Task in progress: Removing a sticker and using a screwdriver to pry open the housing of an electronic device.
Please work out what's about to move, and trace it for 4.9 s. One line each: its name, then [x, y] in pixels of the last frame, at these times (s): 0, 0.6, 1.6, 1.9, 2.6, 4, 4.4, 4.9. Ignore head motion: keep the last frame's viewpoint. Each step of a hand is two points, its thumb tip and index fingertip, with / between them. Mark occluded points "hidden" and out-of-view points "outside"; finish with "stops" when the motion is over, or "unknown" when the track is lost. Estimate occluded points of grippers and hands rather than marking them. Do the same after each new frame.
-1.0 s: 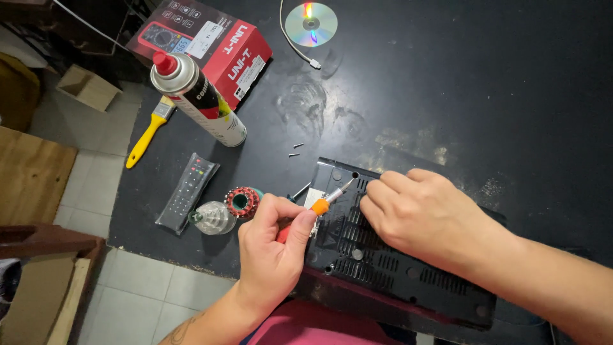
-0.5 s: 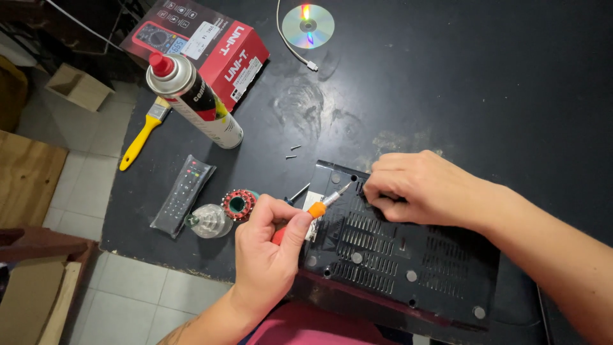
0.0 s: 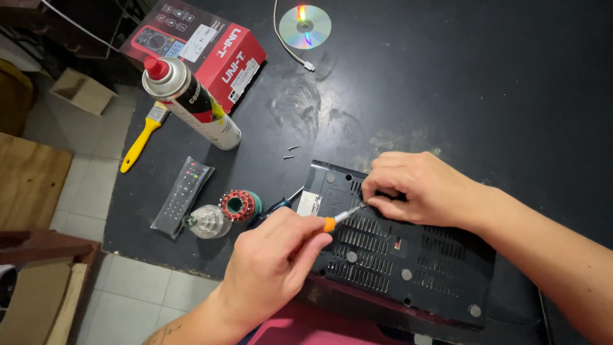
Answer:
orange-handled screwdriver: [324, 226] [356, 231] [314, 222] [321, 233] [358, 209] [297, 181] [291, 183] [288, 187]
black vented electronic device: [395, 245] [397, 246] [399, 246] [397, 245] [399, 244] [395, 244] [391, 242] [383, 239]
small metal screwdriver bit: [355, 209] [366, 209] [356, 207] [356, 208] hidden [323, 180] [316, 183] [311, 186]
left hand: [325, 236]/[325, 224] [363, 235]/[352, 265] [311, 231]/[306, 232] [321, 240]/[316, 240] [356, 205]/[351, 209] [319, 188]/[324, 198] [310, 189]/[305, 202] [306, 191]/[299, 204]
right hand: [372, 198]/[376, 204] [370, 200]/[371, 202] [364, 200]/[370, 203] [363, 200]/[367, 204] [362, 197]/[367, 198] [363, 197]/[379, 178] [366, 197]/[387, 173] [364, 198]/[384, 175]

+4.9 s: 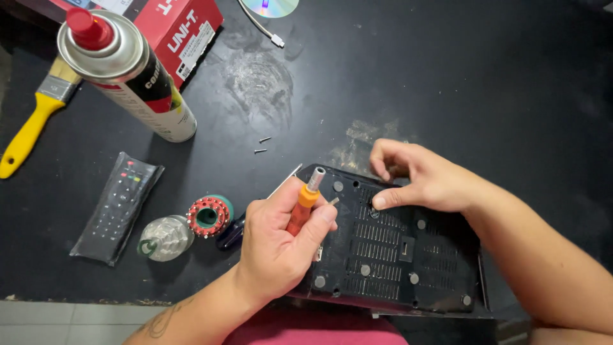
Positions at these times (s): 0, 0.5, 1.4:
right hand: [372, 204]/[390, 179] [391, 214]/[379, 214] [388, 214]/[380, 213]

